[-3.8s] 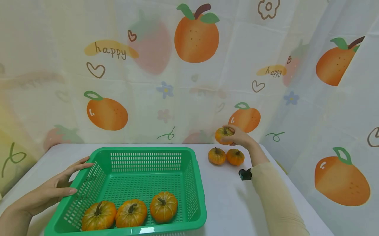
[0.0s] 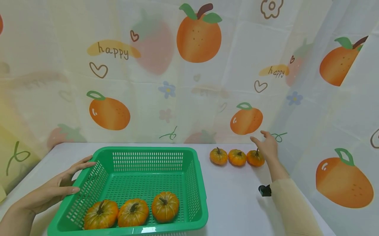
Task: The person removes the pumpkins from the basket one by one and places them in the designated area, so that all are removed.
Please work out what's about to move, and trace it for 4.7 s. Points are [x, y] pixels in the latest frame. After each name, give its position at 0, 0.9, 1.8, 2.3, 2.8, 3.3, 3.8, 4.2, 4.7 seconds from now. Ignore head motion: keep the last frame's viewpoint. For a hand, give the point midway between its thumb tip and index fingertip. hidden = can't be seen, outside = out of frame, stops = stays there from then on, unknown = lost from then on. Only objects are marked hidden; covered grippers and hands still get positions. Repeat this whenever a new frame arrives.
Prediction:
right hand: [252, 134] [227, 110] [169, 116] [148, 146] [141, 168] [144, 185] [152, 198] [158, 202] [161, 205]

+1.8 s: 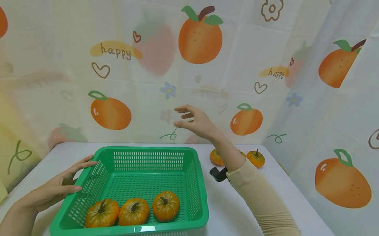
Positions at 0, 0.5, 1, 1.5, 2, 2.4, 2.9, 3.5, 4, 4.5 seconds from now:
small orange pumpkin: [166, 206] [166, 206] [166, 206] [166, 206] [166, 206] [167, 207] [171, 210] [171, 210] [168, 207] [164, 196]
right hand: [171, 116] [150, 146] [143, 167] [145, 185] [153, 197] [159, 202] [162, 204] [164, 205] [159, 200] [157, 189]

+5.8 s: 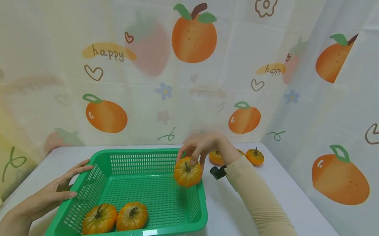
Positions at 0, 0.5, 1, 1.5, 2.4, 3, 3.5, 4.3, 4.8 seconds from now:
small orange pumpkin: [188, 172] [202, 167] [212, 168] [219, 174] [226, 182] stops
right hand: [181, 164] [197, 160] [207, 162] [213, 168] [221, 174] [222, 173] [224, 172] [227, 163] [219, 154]

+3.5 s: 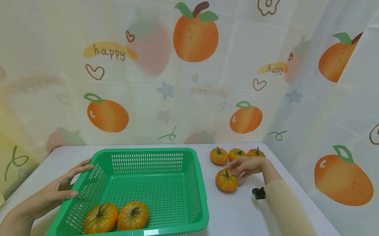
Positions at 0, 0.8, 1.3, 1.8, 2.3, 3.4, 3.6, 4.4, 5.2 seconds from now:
right hand: [225, 172] [228, 163] [220, 154] [206, 147] [188, 145] [142, 161] [135, 167] [123, 193] [124, 206]

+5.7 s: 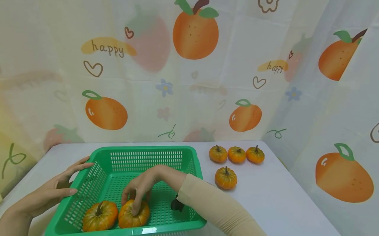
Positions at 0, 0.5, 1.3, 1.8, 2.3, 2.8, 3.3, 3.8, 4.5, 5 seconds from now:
small orange pumpkin: [134, 214] [137, 214] [138, 210] [137, 201] [142, 189] [152, 174] [165, 164] [180, 156] hidden hidden
right hand: [126, 206] [131, 208] [130, 205] [129, 197] [134, 188] [142, 175] [155, 163] [170, 154] unknown

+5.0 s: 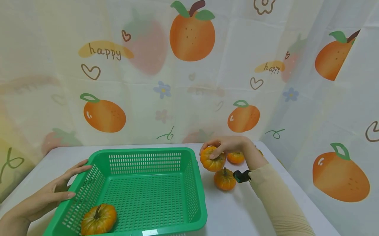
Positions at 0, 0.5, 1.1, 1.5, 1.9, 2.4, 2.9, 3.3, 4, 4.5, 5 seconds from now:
small orange pumpkin: hidden hidden [239, 164] [245, 168] [246, 173] [247, 176] stops

